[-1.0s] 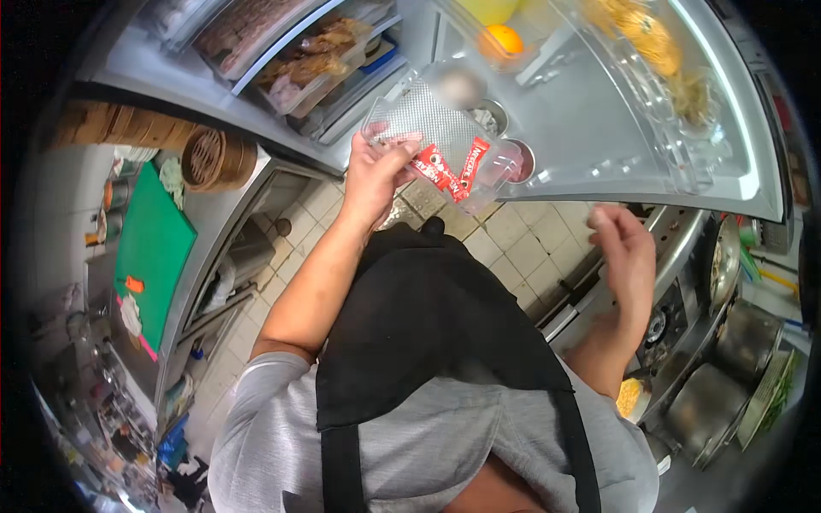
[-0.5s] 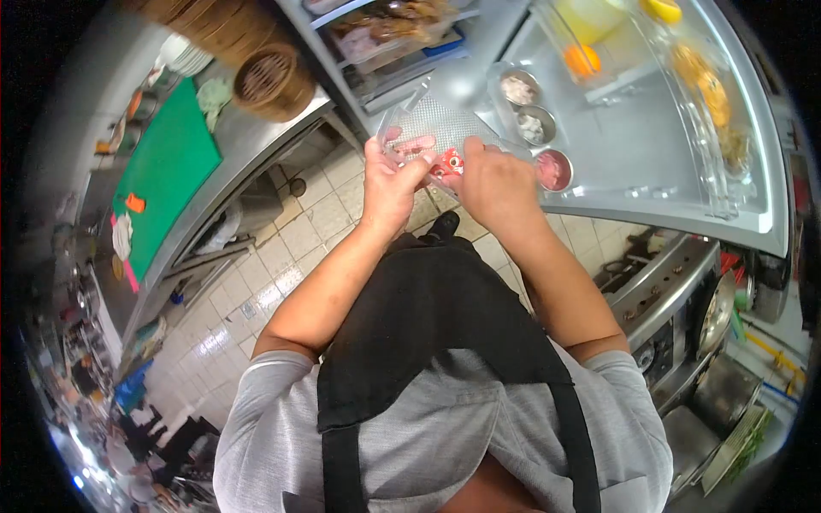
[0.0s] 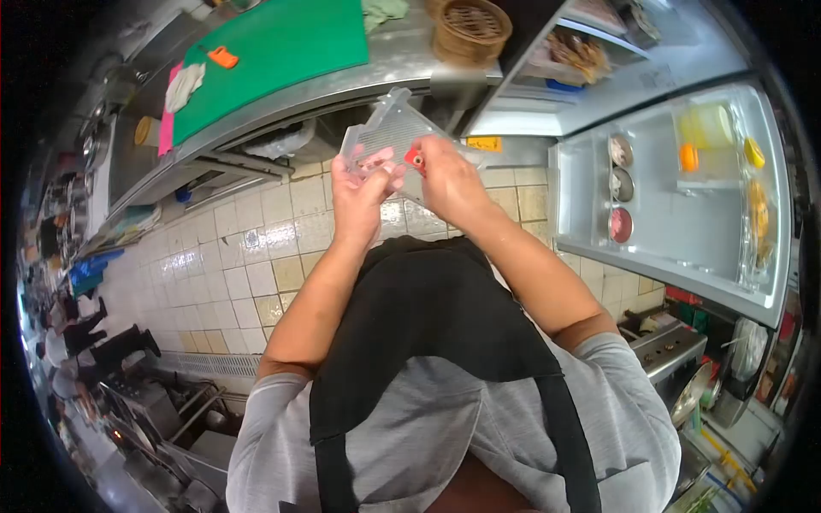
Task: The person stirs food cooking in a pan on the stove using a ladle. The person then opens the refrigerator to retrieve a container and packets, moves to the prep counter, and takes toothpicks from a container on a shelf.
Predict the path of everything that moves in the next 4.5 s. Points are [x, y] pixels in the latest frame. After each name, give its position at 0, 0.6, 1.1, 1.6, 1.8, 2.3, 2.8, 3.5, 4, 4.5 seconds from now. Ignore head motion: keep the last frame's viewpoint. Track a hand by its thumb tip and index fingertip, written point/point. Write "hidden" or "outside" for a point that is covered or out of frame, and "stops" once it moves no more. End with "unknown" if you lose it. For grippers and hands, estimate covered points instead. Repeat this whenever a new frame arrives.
clear plastic tray: [398, 145] [279, 150] [217, 181] [154, 232] [152, 208] [148, 149] [163, 110] [216, 42] stops
red Nescafe packets: [416, 158] [400, 53] [346, 23] [198, 96] [158, 189] [157, 154] hidden hidden hidden hidden
left hand: [385, 164]/[364, 148] [249, 168]/[249, 162] [197, 206]/[203, 206] [144, 257]/[148, 254] [135, 231]/[141, 230] [120, 181]/[134, 174] [98, 196]/[106, 186] unknown
right hand: [423, 172]/[421, 154] [393, 45]/[394, 36] [332, 16]/[334, 15] [193, 118]/[193, 106] [159, 204]/[154, 188] [154, 169]/[158, 155] [165, 143]/[162, 141] [205, 77]/[215, 55] [211, 158]/[230, 151] [154, 153]/[161, 140]

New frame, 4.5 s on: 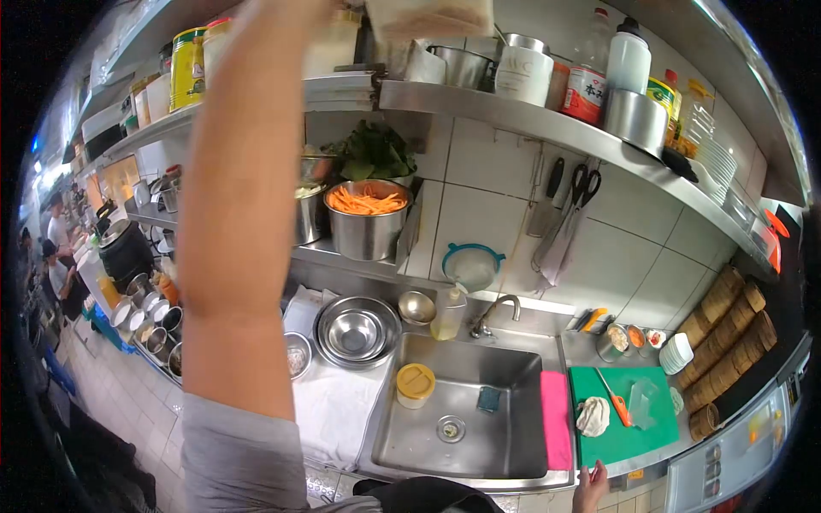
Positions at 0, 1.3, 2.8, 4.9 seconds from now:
translucent toothpick box: [430, 17] [328, 423] [323, 412] hidden
left hand: outside [330, 455]/[311, 445] [326, 445]/[305, 422] [427, 26]/outside
right hand: [583, 471]/[596, 462] outside [457, 77]/[451, 77] [634, 432]/[646, 420]

